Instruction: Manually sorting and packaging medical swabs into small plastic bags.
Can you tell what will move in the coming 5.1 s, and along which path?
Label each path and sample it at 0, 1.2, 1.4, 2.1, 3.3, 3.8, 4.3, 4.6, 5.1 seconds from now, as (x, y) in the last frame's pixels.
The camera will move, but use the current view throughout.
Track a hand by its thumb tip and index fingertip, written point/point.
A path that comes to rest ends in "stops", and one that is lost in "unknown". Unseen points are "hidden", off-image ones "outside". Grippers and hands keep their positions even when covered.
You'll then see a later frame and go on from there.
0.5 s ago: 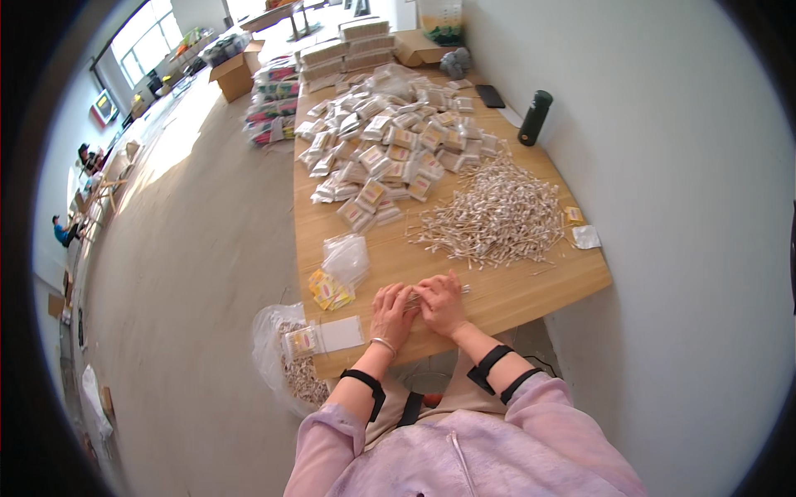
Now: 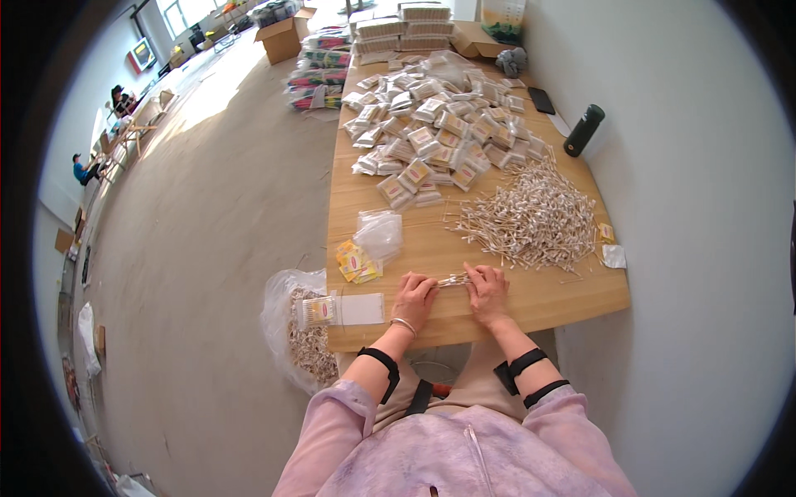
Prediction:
small bunch of cotton swabs: (451, 281) (443, 287) (440, 287) (426, 291) stops
left hand: (435, 289)/(434, 282) (440, 297)/(433, 272) (437, 295)/(434, 277) (415, 278)/(416, 265) (400, 262)/(408, 255) stops
right hand: (467, 285)/(466, 271) (470, 279)/(470, 259) (451, 286)/(450, 263) (424, 306)/(434, 273) (429, 327)/(437, 289) (428, 316)/(435, 277) (431, 328)/(433, 291) (430, 311)/(435, 275) (433, 300)/(429, 278)

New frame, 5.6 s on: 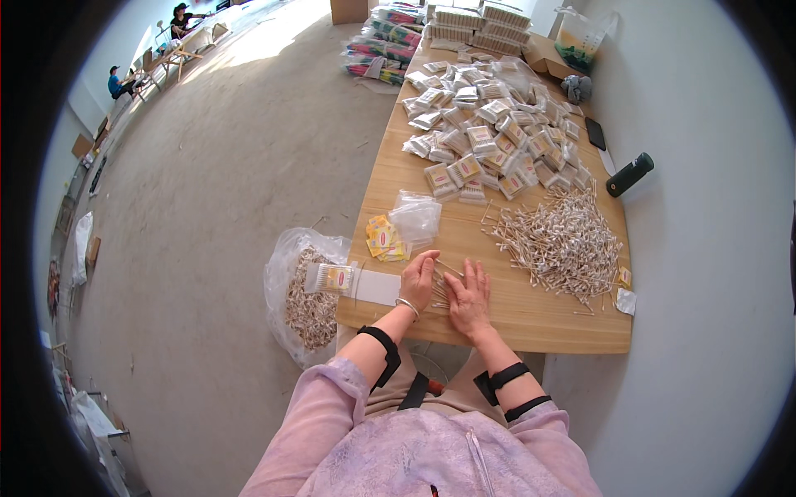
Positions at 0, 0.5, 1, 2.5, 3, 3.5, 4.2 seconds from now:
left hand: (429, 257)/(436, 252) (427, 255)/(435, 251) (432, 270)/(440, 263) (416, 266)/(424, 258) stops
right hand: (448, 289)/(447, 273) (451, 293)/(446, 275) (455, 291)/(467, 265) (421, 317)/(439, 281) (431, 304)/(446, 267) (423, 314)/(437, 277) (440, 304)/(447, 274)

